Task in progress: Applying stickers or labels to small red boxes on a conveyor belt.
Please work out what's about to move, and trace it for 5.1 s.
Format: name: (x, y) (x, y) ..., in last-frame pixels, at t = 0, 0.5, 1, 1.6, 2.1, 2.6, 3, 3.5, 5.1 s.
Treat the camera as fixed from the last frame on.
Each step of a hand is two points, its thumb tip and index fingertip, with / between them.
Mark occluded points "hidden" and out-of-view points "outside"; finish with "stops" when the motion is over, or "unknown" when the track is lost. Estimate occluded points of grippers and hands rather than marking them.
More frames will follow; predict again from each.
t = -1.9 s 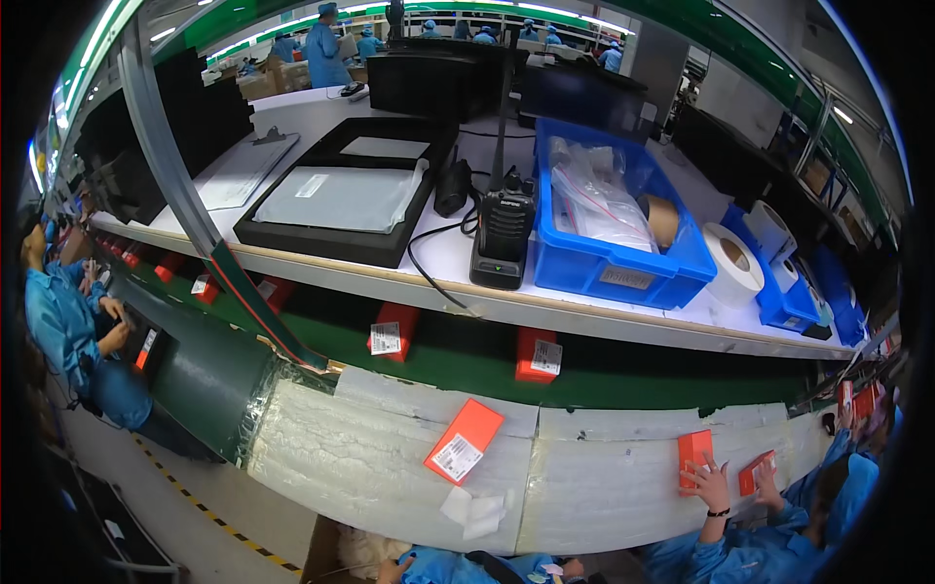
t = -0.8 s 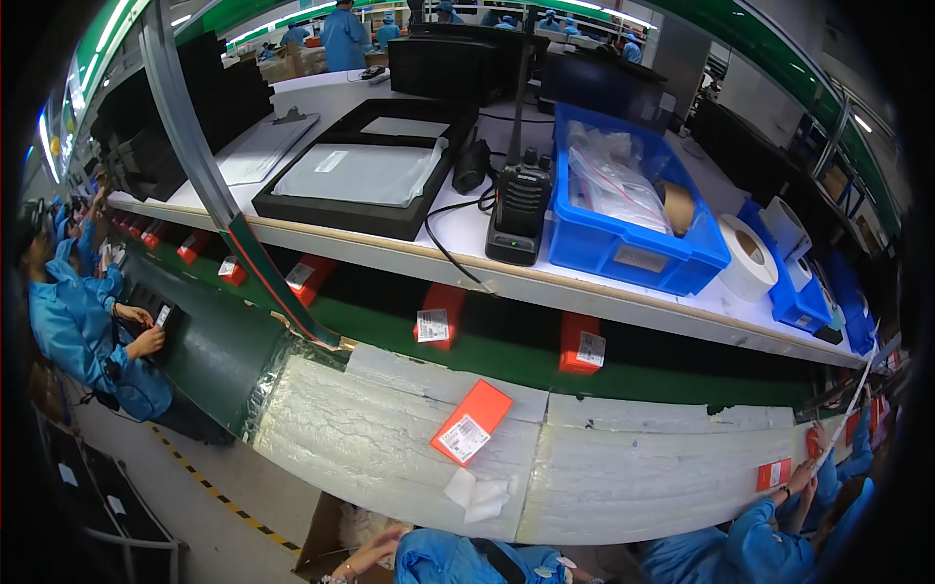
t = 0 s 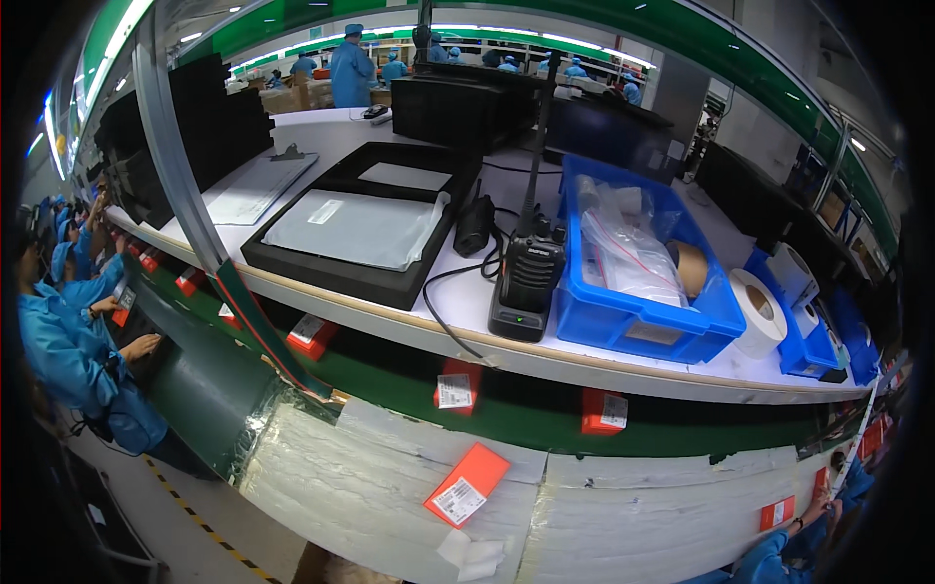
small red box: (603, 412) (603, 412) (603, 412) (644, 416) (583, 506) stops
white barcode label: (615, 410) (615, 410) (615, 410) (647, 419) (572, 523) (570, 546) (565, 546) (539, 527) (560, 535)
left hand: outside outside outside outside (484, 552)/(481, 551) (537, 535)/(537, 529) (543, 540)/(542, 534) (518, 519)/(525, 517) (528, 544)/(520, 541)
right hand: (571, 582)/(563, 575) (566, 582)/(558, 577) (604, 502)/(600, 503) (622, 430)/(646, 418) (537, 543)/(572, 517) (569, 535)/(564, 518) (557, 539)/(551, 518) (558, 539)/(550, 521) (556, 525)/(552, 503)

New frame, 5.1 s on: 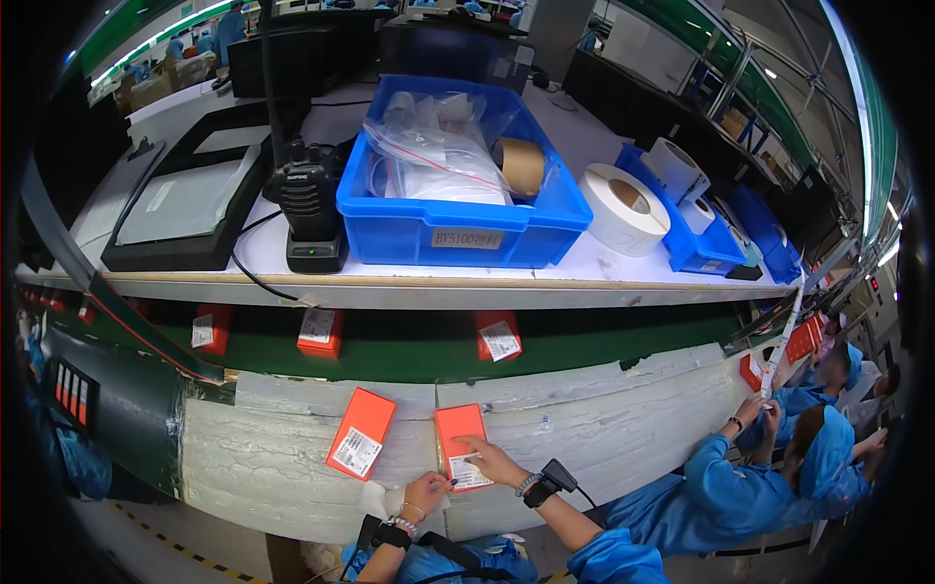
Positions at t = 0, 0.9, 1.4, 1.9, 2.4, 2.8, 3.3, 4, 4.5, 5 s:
small red box: (463, 445) (599, 408) (713, 415) (713, 415) (713, 415) (713, 415) (713, 415) (713, 415) (713, 415) hidden
small red box: (498, 336) (498, 336) (533, 338) (462, 429) (458, 433) (458, 433) (458, 433) (458, 433) (588, 403) (704, 414)
small red box: (320, 331) (320, 331) (320, 331) (320, 331) (320, 331) (320, 331) (320, 331) (320, 331) (320, 331) (473, 337)
white barcode label: (469, 470) (607, 436) hidden hidden hidden hidden hidden hidden hidden hidden
white barcode label: (500, 340) (500, 340) (535, 327) (455, 453) (454, 468) (455, 452) (465, 455) (458, 458) (602, 426) (671, 402)
white barcode label: (316, 324) (316, 324) (316, 324) (316, 324) (316, 324) (316, 324) (316, 324) (316, 324) (316, 324) (474, 327)
left hand: (451, 483)/(444, 481) (390, 498)/(391, 482) (398, 501)/(392, 486) (430, 461)/(431, 456) (451, 475)/(454, 470) (408, 459)/(415, 452) (449, 477)/(441, 478) (452, 477)/(442, 477) (389, 508)/(393, 491) (402, 495)/(397, 487)
right hand: (470, 458)/(457, 437) (562, 418)/(581, 391) (514, 361)/(541, 336) (452, 489)/(456, 455) (464, 473)/(446, 449) (474, 463)/(459, 449) (470, 450)/(454, 428) (460, 458)/(448, 435) (554, 416)/(572, 386) (465, 356)/(489, 337)

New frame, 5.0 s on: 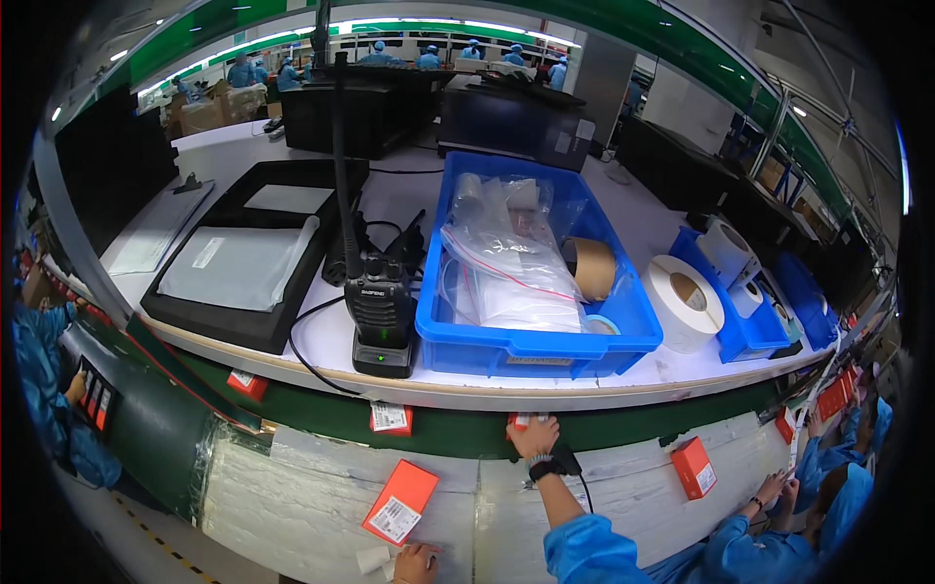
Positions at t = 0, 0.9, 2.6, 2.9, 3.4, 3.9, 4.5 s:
small red box: (526, 425) (491, 512) (491, 512) (491, 512) (491, 514) (584, 498) (733, 480)
small red box: (390, 419) (390, 419) (390, 419) (390, 419) (390, 419) (390, 419) (541, 436)
white barcode label: (529, 419) (488, 563) (499, 536) (496, 535) (496, 540) (574, 534) (720, 491)
white barcode label: (387, 416) (387, 416) (387, 416) (387, 416) (387, 416) (387, 416) (552, 435)
left hand: (431, 556)/(426, 548) (465, 544)/(464, 542) (474, 546)/(467, 546) (479, 550)/(470, 548) (481, 550)/(472, 549) (452, 557)/(451, 550) (446, 551)/(447, 541)
right hand: (508, 429)/(534, 411) (495, 574)/(479, 547) (504, 529)/(488, 507) (501, 529)/(488, 506) (497, 531)/(486, 509) (564, 509)/(586, 483) (509, 459)/(535, 432)

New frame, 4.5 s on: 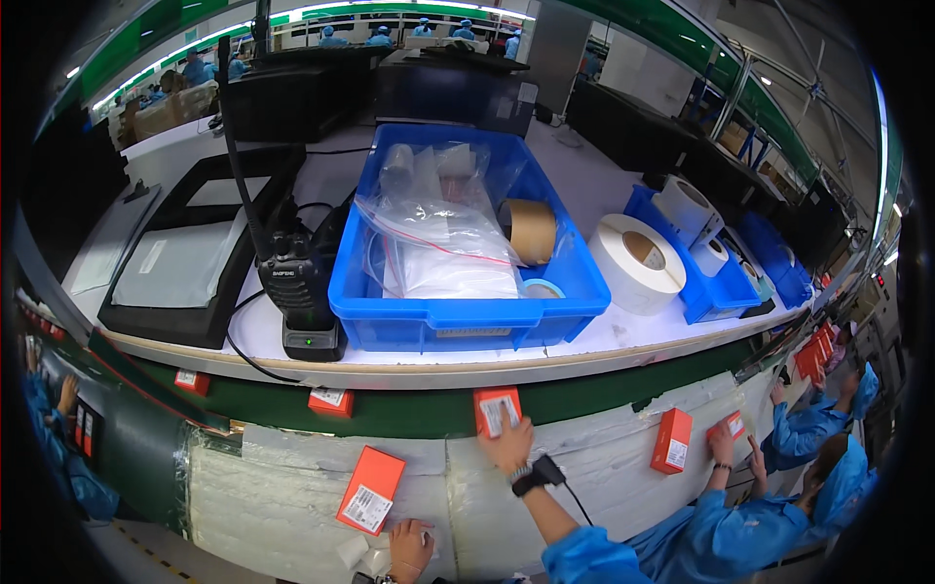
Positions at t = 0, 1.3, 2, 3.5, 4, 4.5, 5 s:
small red box: (498, 413) (710, 451) stops
small red box: (332, 401) (332, 401) (332, 401) (450, 405) (465, 470) (465, 480) (465, 480)
white barcode label: (500, 413) outside (468, 578) (665, 490) stops
white barcode label: (329, 396) (329, 396) (329, 396) (451, 397) (471, 483) (463, 538) (462, 512)
left hand: (427, 536)/(426, 526) (421, 519)/(427, 511) (462, 535)/(451, 533) (414, 543)/(415, 534) (433, 532)/(431, 526) (447, 527)/(446, 521) (416, 511)/(424, 508)
right hand: (479, 437)/(503, 407) (469, 534)/(455, 519) (476, 510)/(459, 490) (441, 418)/(464, 390) (458, 508)/(476, 474) (467, 519)/(453, 504) (484, 509)/(473, 496)

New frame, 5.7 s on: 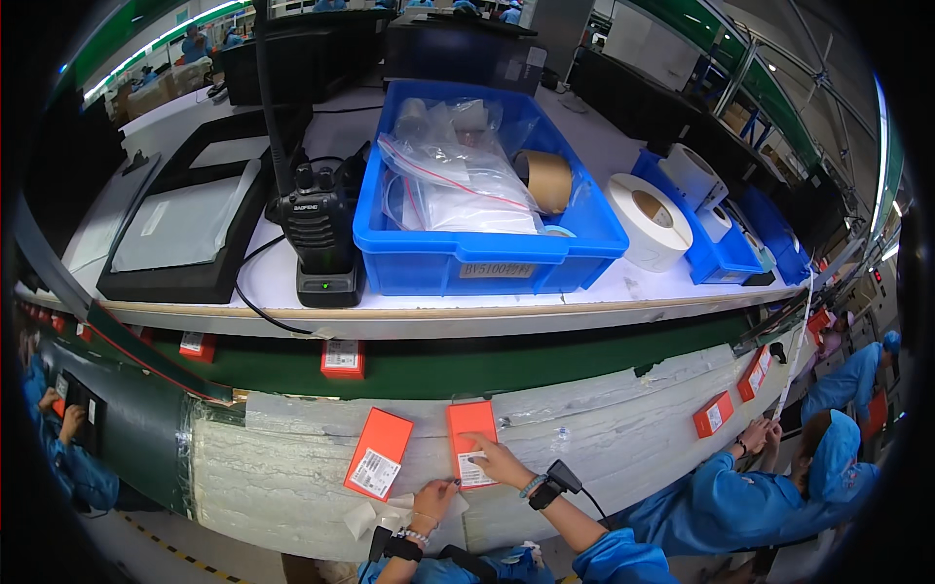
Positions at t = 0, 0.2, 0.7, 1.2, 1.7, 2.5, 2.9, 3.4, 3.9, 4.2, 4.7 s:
small red box: (473, 442) (473, 442) (473, 442) (472, 434) (707, 415) stops
small red box: (343, 358) (343, 358) (343, 358) (343, 358) (343, 358) (468, 423) stops
white barcode label: (476, 467) (477, 468) (476, 468) (466, 459) (683, 430) stops
white barcode label: (340, 353) (340, 353) (340, 353) (340, 353) (340, 353) (472, 443) (468, 503) (445, 468) (471, 448) stops
left hand: (455, 485)/(447, 488) (456, 485)/(448, 487) (458, 485)/(448, 487) (446, 502)/(440, 499) (407, 522)/(413, 514) (433, 504)/(431, 496) (450, 496)/(449, 490) (420, 476)/(426, 471) (448, 471)/(444, 475) (450, 470)/(445, 474) (458, 468)/(448, 471)
right hand: (473, 458)/(464, 435) (473, 459)/(464, 435) (473, 459)/(463, 435) (454, 458)/(470, 426) (488, 415)/(501, 384) (477, 466)/(487, 441) (468, 484)/(455, 472) (474, 478)/(460, 462) (478, 439)/(462, 416) stops

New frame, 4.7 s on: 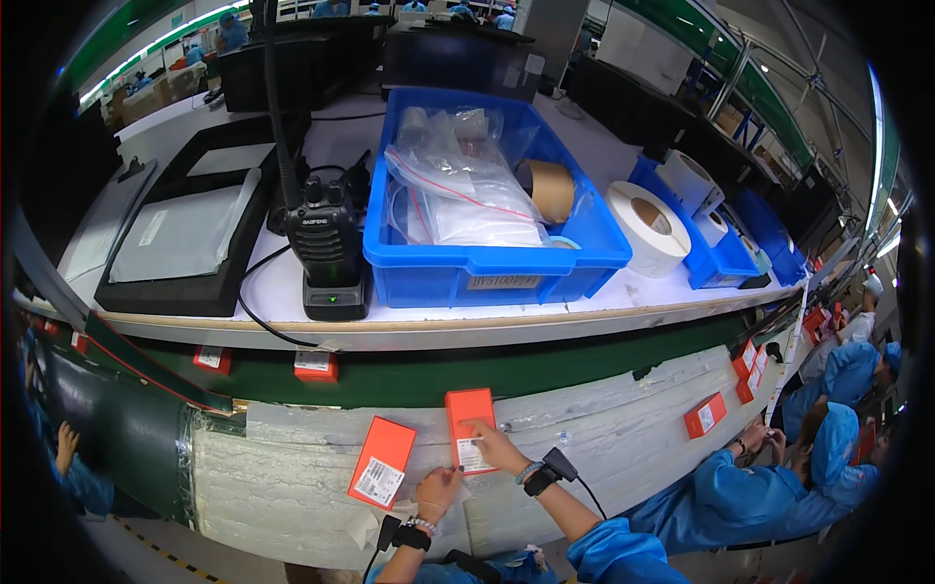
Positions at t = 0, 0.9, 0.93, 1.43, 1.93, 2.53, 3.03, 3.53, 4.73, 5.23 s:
small red box: (383, 461) (415, 450) (421, 449) (459, 444) (459, 444) (459, 444) (459, 444) (457, 445) (641, 422) (641, 422)
small red box: (472, 429) (666, 425) stops
small red box: (316, 365) (316, 365) (316, 365) (316, 365) (316, 365) (316, 365) (316, 365) (316, 365) (479, 390) (479, 434)
white barcode label: (378, 480) (413, 471) (421, 470) (468, 477) (455, 493) (465, 470) (462, 471) (453, 471) (653, 435) (653, 435)
white barcode label: (475, 454) (677, 437) stops
white barcode label: (311, 359) (311, 359) (311, 359) (311, 359) (311, 359) (311, 359) (311, 359) (311, 359) (485, 395) (481, 476)
left hand: (461, 473)/(451, 477) (410, 493)/(379, 463) (420, 491)/(390, 461) (451, 474)/(450, 466) (440, 477)/(446, 470) (438, 480)/(429, 481) (443, 484)/(432, 480) (441, 486)/(430, 483) (408, 501)/(405, 494) (432, 487)/(433, 481)
right hand: (475, 445)/(462, 424) (510, 463)/(521, 444) (492, 468)/(502, 453) (485, 469)/(477, 454) (470, 488)/(452, 471) (463, 460)/(451, 437) (461, 459)/(449, 437) (449, 466)/(444, 441) (464, 425)/(489, 396) (489, 474)/(489, 449)

